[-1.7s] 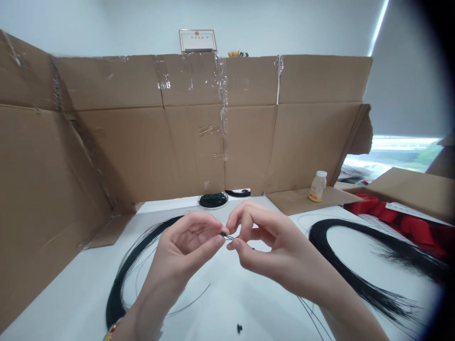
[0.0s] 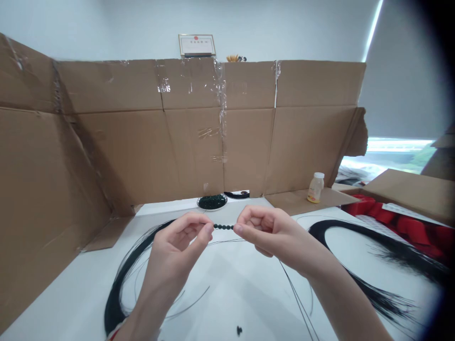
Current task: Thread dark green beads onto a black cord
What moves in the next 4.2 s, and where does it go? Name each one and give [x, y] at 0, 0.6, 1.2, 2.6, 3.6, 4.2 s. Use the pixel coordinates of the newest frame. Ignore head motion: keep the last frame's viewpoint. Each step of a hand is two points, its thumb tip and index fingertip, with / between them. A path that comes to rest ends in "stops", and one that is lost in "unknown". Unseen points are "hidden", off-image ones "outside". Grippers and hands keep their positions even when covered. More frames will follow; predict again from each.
black cord with dark green beads: [224, 227] [225, 229] [223, 229] [223, 230] [227, 235] [230, 246]
left hand: [213, 222]/[212, 232] [209, 225]/[209, 239] [210, 226]/[205, 244] [213, 223]/[208, 241] [209, 244]/[215, 247] [221, 252]/[223, 258]
right hand: [231, 238]/[243, 238] [235, 239]/[243, 237] [236, 228]/[237, 237] [235, 230]/[238, 238] [237, 236]/[247, 240] [233, 245]/[240, 245]

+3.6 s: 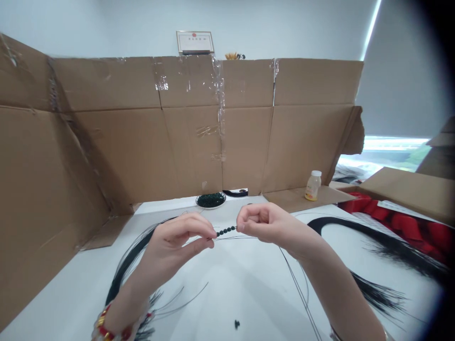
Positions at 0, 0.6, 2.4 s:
black cord with dark green beads: [225, 231] [229, 241] [204, 233]
left hand: [207, 240]/[213, 242] [219, 247]/[221, 253] [195, 240]/[195, 243]
right hand: [235, 231]/[245, 235] [231, 240]/[238, 240] [305, 244]/[304, 249]

